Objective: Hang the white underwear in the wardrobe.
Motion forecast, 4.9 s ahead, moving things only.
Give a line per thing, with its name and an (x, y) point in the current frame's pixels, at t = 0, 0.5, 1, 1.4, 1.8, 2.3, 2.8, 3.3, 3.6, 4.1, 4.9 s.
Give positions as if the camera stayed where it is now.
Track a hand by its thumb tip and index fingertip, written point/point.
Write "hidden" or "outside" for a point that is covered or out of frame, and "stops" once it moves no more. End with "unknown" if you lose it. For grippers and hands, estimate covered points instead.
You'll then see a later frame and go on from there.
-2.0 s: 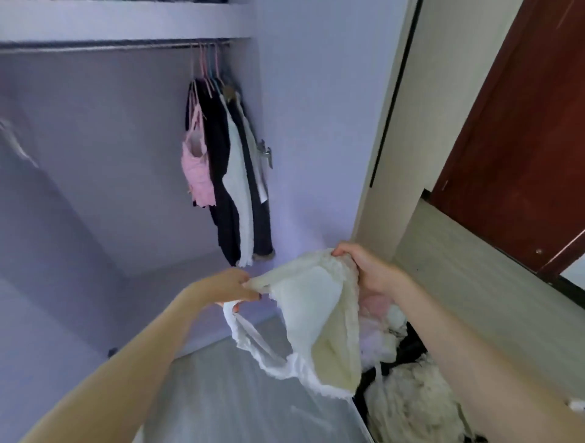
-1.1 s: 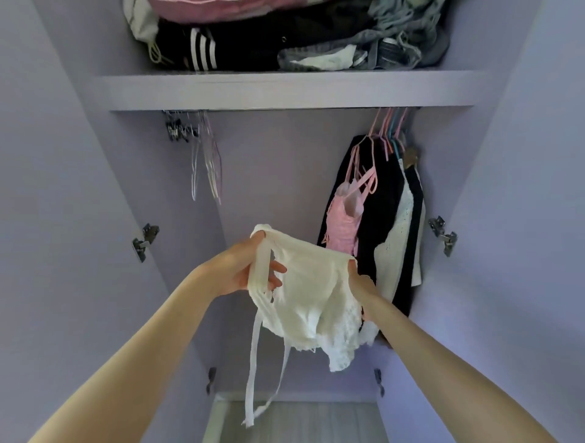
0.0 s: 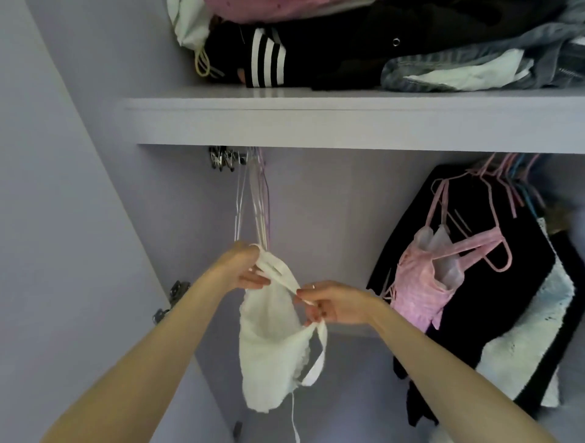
white halter underwear top: (272, 343) (320, 330) (304, 317) (288, 340) (223, 345) (229, 325) (219, 323) (218, 323) (219, 322) (219, 327) (253, 354)
metal clip hook: hidden hidden hidden hidden hidden hidden hidden hidden hidden (234, 159) (283, 241)
left hand: (257, 258)/(263, 260) (279, 251)/(285, 247) (304, 253)/(305, 253) (267, 245)/(269, 254) (214, 243)/(209, 251) (205, 233)/(204, 241) (204, 230)/(203, 242) (203, 230)/(201, 242) (203, 231)/(202, 241) (206, 232)/(205, 245) (264, 247)/(267, 260)
right hand: (295, 294)/(294, 304) (290, 231)/(290, 236) (294, 225)/(297, 228) (283, 243)/(287, 252) (244, 206)/(239, 209) (234, 183)/(227, 179) (228, 167)/(224, 162) (231, 167)/(232, 164) (226, 163)/(229, 166) (230, 160)/(227, 169) (281, 226)/(277, 242)

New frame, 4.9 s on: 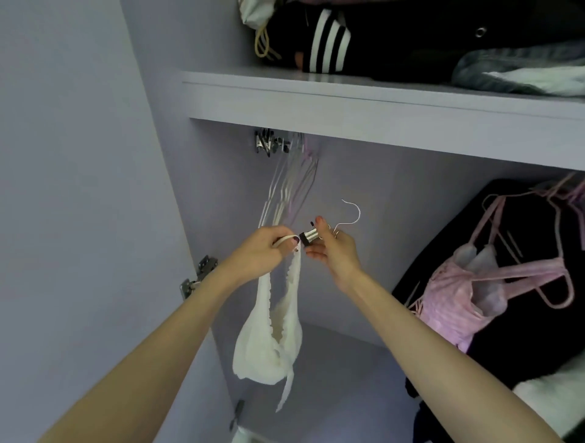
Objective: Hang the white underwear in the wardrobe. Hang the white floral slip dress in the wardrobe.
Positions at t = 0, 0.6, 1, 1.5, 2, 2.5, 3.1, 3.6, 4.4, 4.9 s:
white halter underwear top: (268, 340) (320, 353) (315, 334) (322, 355) (355, 268) (352, 266) (352, 251) stops
metal clip hook: (316, 234) (355, 241) (347, 249) (341, 230) (370, 164) (373, 154) stops
left hand: (295, 237)/(296, 251) (331, 243)/(332, 253) (330, 233)/(329, 242) (297, 229)/(309, 223) (267, 161)/(266, 106) (269, 160)/(269, 102) (266, 204)/(270, 155) (366, 412)/(377, 403) unknown
right hand: (315, 218)/(309, 234) (359, 223)/(352, 242) (345, 226)/(352, 245) (334, 237)/(341, 234) (366, 170)/(373, 168) (369, 163)/(379, 159) (343, 207)/(352, 197) (430, 440)/(419, 436) unknown

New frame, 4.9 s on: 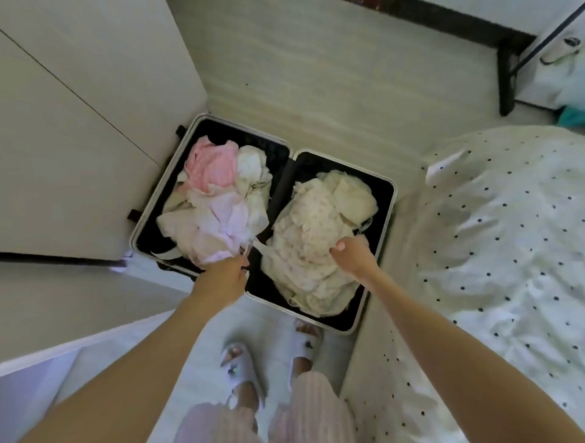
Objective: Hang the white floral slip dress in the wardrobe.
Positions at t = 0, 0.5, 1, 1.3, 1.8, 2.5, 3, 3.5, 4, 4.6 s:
white floral slip dress: (309, 242) (307, 243) (299, 237) (302, 237) (305, 229) (167, 397) outside hidden hidden hidden
left hand: (240, 268)/(246, 261) (253, 271)/(249, 254) (258, 270)/(255, 261) (292, 257)/(283, 233) (239, 197)/(253, 186) outside unknown
right hand: (332, 248)/(335, 249) (300, 241)/(324, 229) (301, 241)/(298, 241) (318, 210)/(316, 211) (330, 97)/(333, 100) unknown

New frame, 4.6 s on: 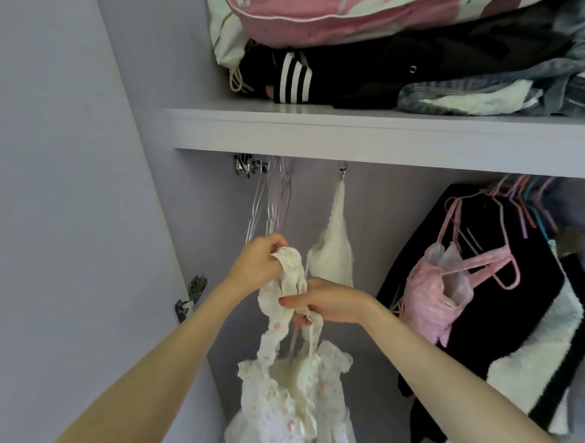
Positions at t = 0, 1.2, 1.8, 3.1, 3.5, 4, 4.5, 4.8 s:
white floral slip dress: (291, 388) (262, 347) (247, 345) (266, 413) outside outside outside outside
pink plastic hanger: (284, 196) (284, 196) (297, 223) (383, 305) (393, 376) (421, 408) (419, 394) (425, 379)
left hand: (283, 256)/(288, 254) (241, 257)/(256, 249) (236, 249)/(248, 240) (268, 299)/(275, 291) (285, 371)/(300, 358) (289, 366)/(284, 338) (328, 389)/(337, 366) (299, 375)/(312, 348)
right hand: (280, 306)/(284, 308) (281, 208)/(276, 214) (287, 204)/(285, 206) (393, 277)/(382, 296) (411, 342)/(416, 377) (447, 377)/(460, 407) (428, 353)/(440, 386) (422, 335)/(432, 368)

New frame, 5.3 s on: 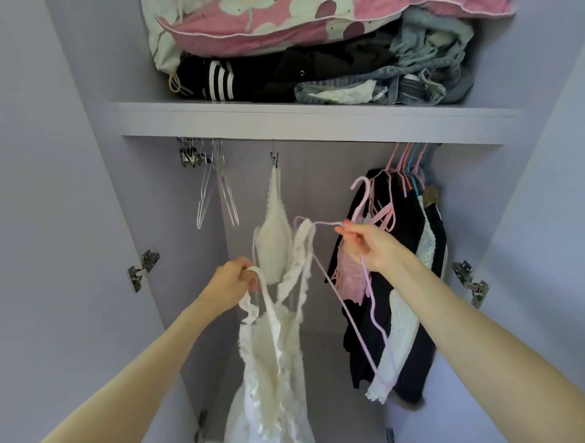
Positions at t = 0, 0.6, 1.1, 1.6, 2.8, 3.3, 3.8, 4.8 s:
white floral slip dress: (271, 365) (313, 373) (310, 386) (297, 394) (352, 271) (335, 276) (339, 281) (361, 320)
pink plastic hanger: (352, 274) (343, 245) (318, 253) (316, 253) (367, 180) (386, 191) (387, 189) (404, 198)
left hand: (248, 271)/(254, 279) (290, 284)/(298, 288) (293, 288)/(306, 283) (313, 304)/(315, 298) (290, 165)/(288, 126) (286, 161)/(290, 123) (284, 175)/(289, 127) outside/(407, 438)
right hand: (339, 226)/(335, 229) (353, 207)/(354, 202) (324, 218)/(328, 210) (305, 239)/(300, 245) (372, 190)/(368, 179) (397, 188)/(392, 185) (393, 190)/(400, 193) outside

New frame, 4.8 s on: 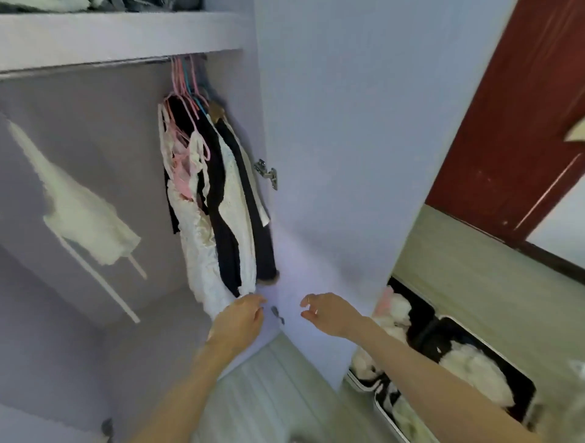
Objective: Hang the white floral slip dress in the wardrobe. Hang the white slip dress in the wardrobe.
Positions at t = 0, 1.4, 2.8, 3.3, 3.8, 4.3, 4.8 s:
white slip dress: (475, 373) (475, 373) (480, 369) (484, 362) (518, 329) (455, 395) (264, 400)
left hand: (259, 302)/(263, 297) (398, 384)/(399, 367) (469, 364)/(465, 362) (471, 348)/(485, 351) (520, 340)/(481, 305) (449, 351)/(443, 332) (257, 325)/(258, 314)
right hand: (303, 309)/(303, 303) (438, 410)/(445, 417) (498, 378)/(486, 379) (500, 363)/(502, 363) (531, 313)/(521, 310) (470, 312)/(480, 314) (273, 267)/(266, 271)

